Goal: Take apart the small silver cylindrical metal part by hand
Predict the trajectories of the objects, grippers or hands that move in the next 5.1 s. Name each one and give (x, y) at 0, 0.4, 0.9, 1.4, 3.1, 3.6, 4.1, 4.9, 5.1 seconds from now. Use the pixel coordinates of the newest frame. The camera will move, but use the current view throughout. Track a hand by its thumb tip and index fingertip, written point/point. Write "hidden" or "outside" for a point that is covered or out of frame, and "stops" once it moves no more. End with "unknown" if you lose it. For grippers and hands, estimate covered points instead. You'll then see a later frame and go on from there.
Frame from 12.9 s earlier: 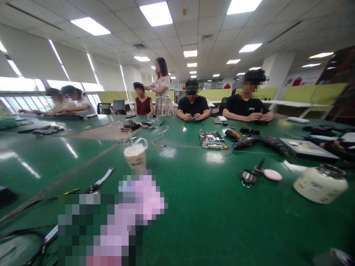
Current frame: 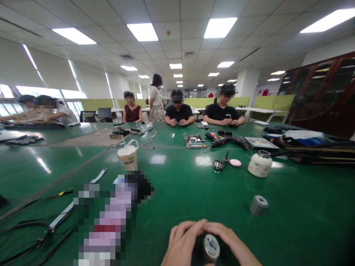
left hand: outside/(205, 223) (210, 259)/(215, 239) (203, 232)/(205, 229) (199, 226)/(199, 223) outside/(208, 246) unknown
right hand: outside/(206, 229) (211, 262)/(202, 222) unknown

